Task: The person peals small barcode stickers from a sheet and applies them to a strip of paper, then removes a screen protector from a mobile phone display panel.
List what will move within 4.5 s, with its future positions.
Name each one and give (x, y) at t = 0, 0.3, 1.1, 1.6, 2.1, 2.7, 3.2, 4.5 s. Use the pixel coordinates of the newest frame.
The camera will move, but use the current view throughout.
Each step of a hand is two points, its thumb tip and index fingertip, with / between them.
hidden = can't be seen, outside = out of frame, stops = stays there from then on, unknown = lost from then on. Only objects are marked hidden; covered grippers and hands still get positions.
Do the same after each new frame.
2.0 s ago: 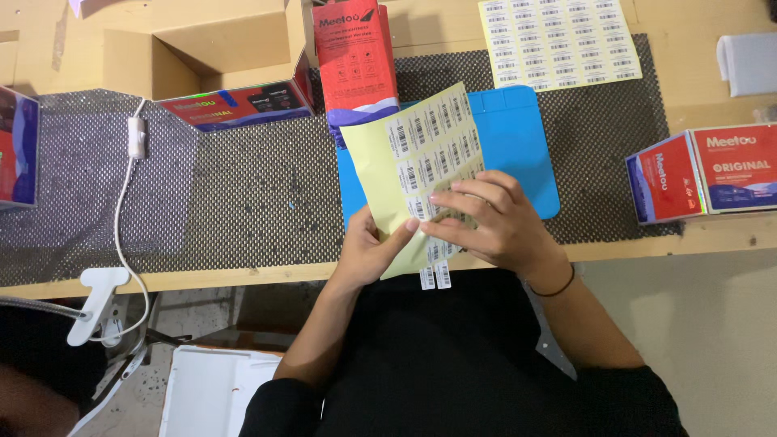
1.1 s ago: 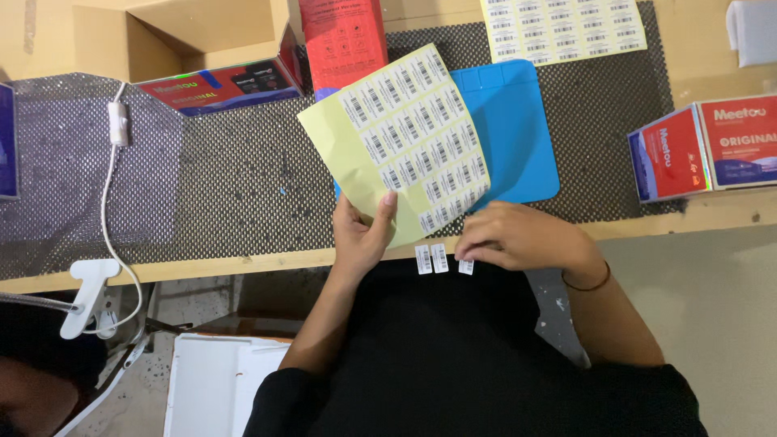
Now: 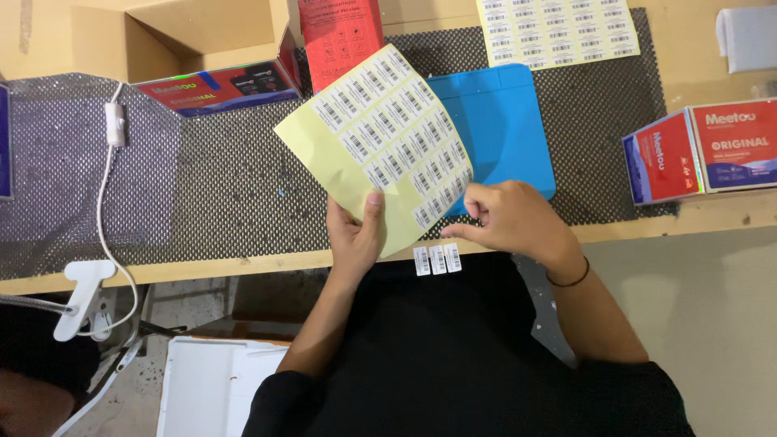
yellow barcode sticker sheet: (376, 152) (391, 152) (384, 150) (388, 152) (379, 153) (413, 170) (428, 194) (435, 215)
small white barcode sticker: hidden hidden (463, 243) (466, 258) stops
left hand: (375, 187)/(361, 169) (407, 213)/(377, 171) (388, 197)/(362, 173) (393, 198)/(369, 174) (392, 200)/(369, 175) (397, 215)/(384, 189) (414, 243)/(416, 202) (413, 233)/(407, 248)
right hand: (447, 238)/(481, 218) (424, 220)/(416, 212) (465, 244)/(465, 244) (460, 255)/(464, 252) (464, 253)/(491, 221) (511, 193)/(494, 155) (411, 217)/(401, 198) (427, 235)/(435, 232)

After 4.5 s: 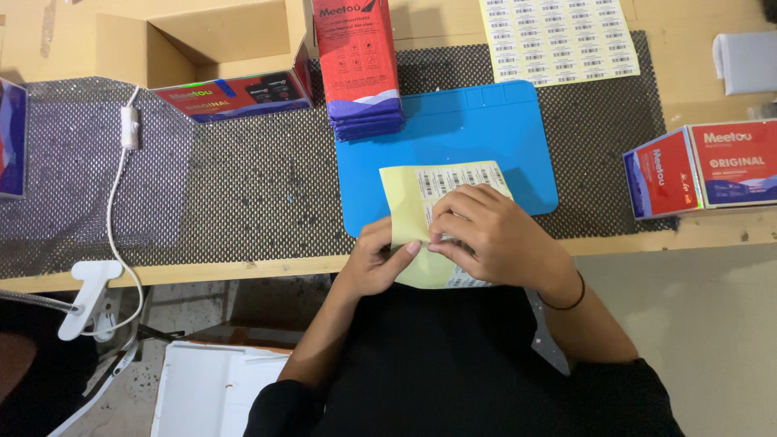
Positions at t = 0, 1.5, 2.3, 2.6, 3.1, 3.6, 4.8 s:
yellow barcode sticker sheet: (443, 223) (402, 191) (422, 222) (418, 224) (421, 212) (393, 179) (414, 191)
left hand: (421, 240)/(415, 255) (372, 205)/(375, 191) (407, 228)/(400, 230) (413, 245)/(401, 218) (402, 229)/(382, 200) (372, 207)/(331, 178) (381, 213)/(357, 181)
right hand: (434, 243)/(442, 240) (486, 261)/(491, 256) (484, 219)/(487, 197) (430, 240)/(427, 223) (429, 236)/(430, 237) (506, 259)/(500, 258) (530, 206)/(538, 195)

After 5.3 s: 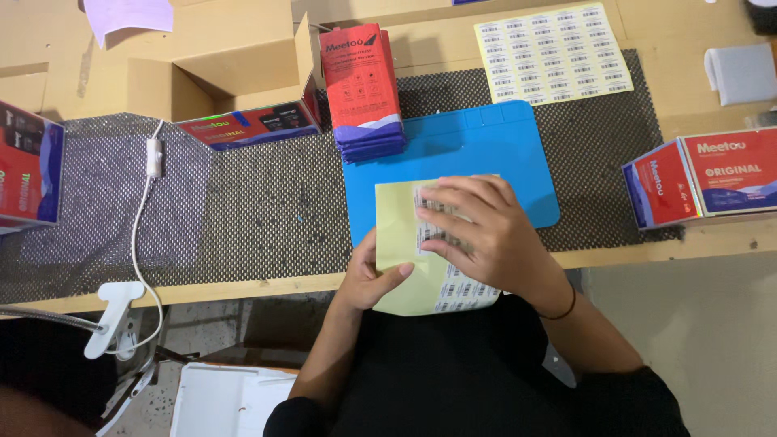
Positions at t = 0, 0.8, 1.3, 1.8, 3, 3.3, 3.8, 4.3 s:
yellow barcode sticker sheet: (435, 245) (437, 245) (402, 207) (402, 206) (418, 257) (418, 267) (418, 244) (413, 258)
left hand: (416, 262)/(412, 222) (382, 234)/(391, 211) (351, 217)/(347, 191) (356, 216)/(351, 190) (394, 253)/(389, 220) (397, 263)/(398, 240) (402, 259)/(412, 252) (365, 255)/(374, 245)
right hand: (419, 241)/(417, 214) (416, 244)/(415, 246) (524, 264)/(522, 267) (525, 271)/(528, 260) (415, 242)/(413, 226) (420, 248)/(421, 241) (413, 253)/(414, 239) (420, 275)/(425, 268)

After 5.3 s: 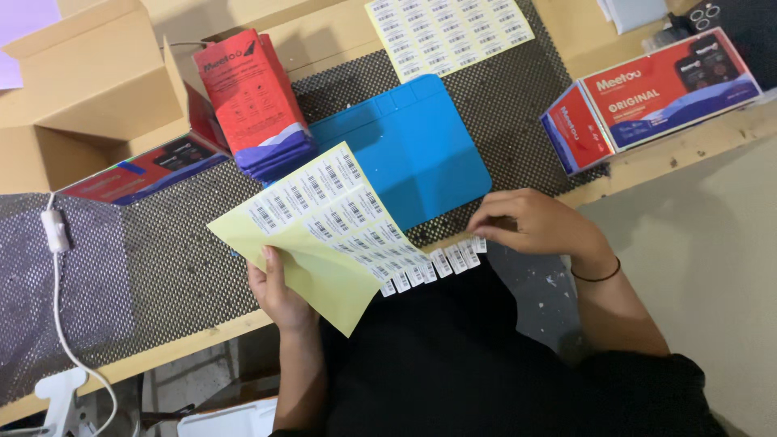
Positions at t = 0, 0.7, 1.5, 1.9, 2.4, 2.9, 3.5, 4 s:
yellow barcode sticker sheet: (325, 237) (320, 246) (377, 279) (355, 304) (348, 310) (330, 263) (309, 241) (310, 241)
small white barcode sticker: hidden hidden (372, 245) (356, 278) (392, 265) (426, 253) (501, 242) (502, 245)
small white barcode sticker: (263, 217) (259, 226) (350, 248) (338, 282) (341, 297) (280, 261) (234, 249) (238, 249)
left hand: (260, 247)/(259, 233) (261, 248)/(259, 234) (318, 280)/(335, 254) (318, 311)/(318, 257) (335, 291)/(328, 254) (262, 266)/(244, 251) (226, 254)/(213, 246) (228, 253)/(215, 246)
right hand: (474, 231)/(472, 233) (478, 243)/(477, 209) (403, 247)/(389, 212) (353, 271)/(349, 269) (348, 284)/(343, 293) (431, 246)/(433, 250) (492, 235)/(488, 221) (495, 238)/(498, 222)

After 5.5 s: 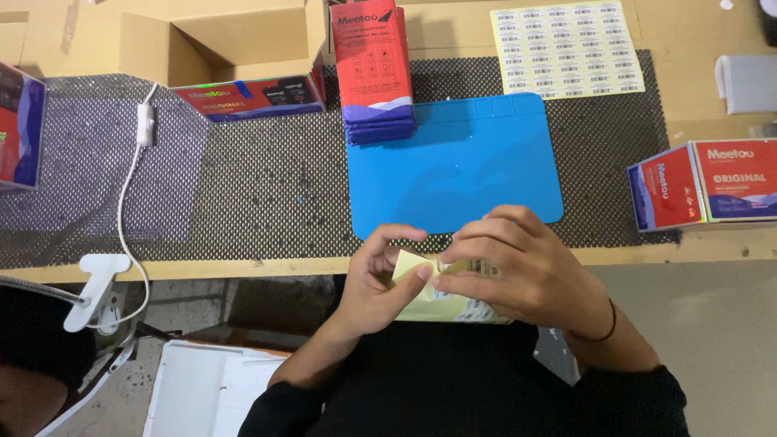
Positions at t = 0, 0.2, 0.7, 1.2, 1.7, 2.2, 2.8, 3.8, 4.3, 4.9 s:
yellow barcode sticker sheet: (447, 294) (444, 299) (419, 267) (327, 190) (334, 190) (333, 199) (393, 180) (577, 38) (576, 39) (571, 42)
left hand: (429, 267)/(428, 239) (425, 277)/(427, 247) (366, 230)/(354, 210) (241, 195)/(229, 196) (246, 194)/(233, 197) (248, 211)/(231, 210) (301, 184)/(264, 159) (502, 208)/(502, 203) (499, 200)/(496, 196) (464, 175)/(461, 161)
right hand: (457, 279)/(436, 279) (451, 279)/(423, 278) (448, 285)/(446, 276) (410, 268)/(415, 260) (411, 272)/(413, 268) (413, 263)/(432, 232) (452, 158)/(460, 161) (600, 67)/(673, 50) (559, 63)/(569, 55) (458, 157)/(458, 137)

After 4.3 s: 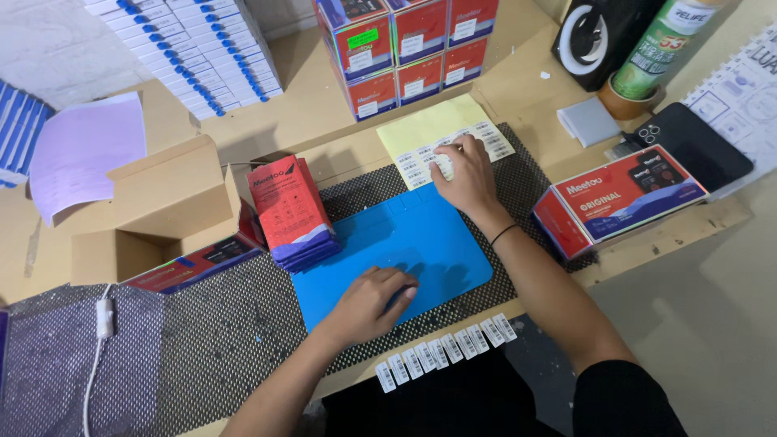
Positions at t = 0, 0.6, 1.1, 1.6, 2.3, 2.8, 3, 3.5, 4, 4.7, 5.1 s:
red Meetoo sleeve: (291, 208) (291, 208) (291, 208) (291, 208) (271, 212) (360, 237) (349, 246) (338, 258) (331, 252) (283, 191) (278, 202)
phone display panel: hidden hidden hidden hidden hidden hidden hidden hidden (394, 189) (398, 218) (384, 232)
left hand: (416, 293)/(416, 287) (387, 276)/(381, 266) (365, 277)/(363, 277) (319, 264)/(317, 253) (247, 232)/(257, 238) (321, 254)/(323, 246) (348, 271)/(307, 226) (354, 273)/(333, 230) (352, 270)/(341, 230) (322, 188)/(278, 183) (367, 199)/(333, 175)
right hand: (433, 164)/(437, 156) (385, 259)/(379, 242) (377, 261)/(377, 253) (370, 260)/(370, 259) (377, 241)/(366, 233) (399, 208)/(387, 192) (390, 220)/(387, 202) (384, 218)/(376, 211) (417, 165)/(414, 175) (414, 169)/(416, 177) (391, 183)/(392, 184)

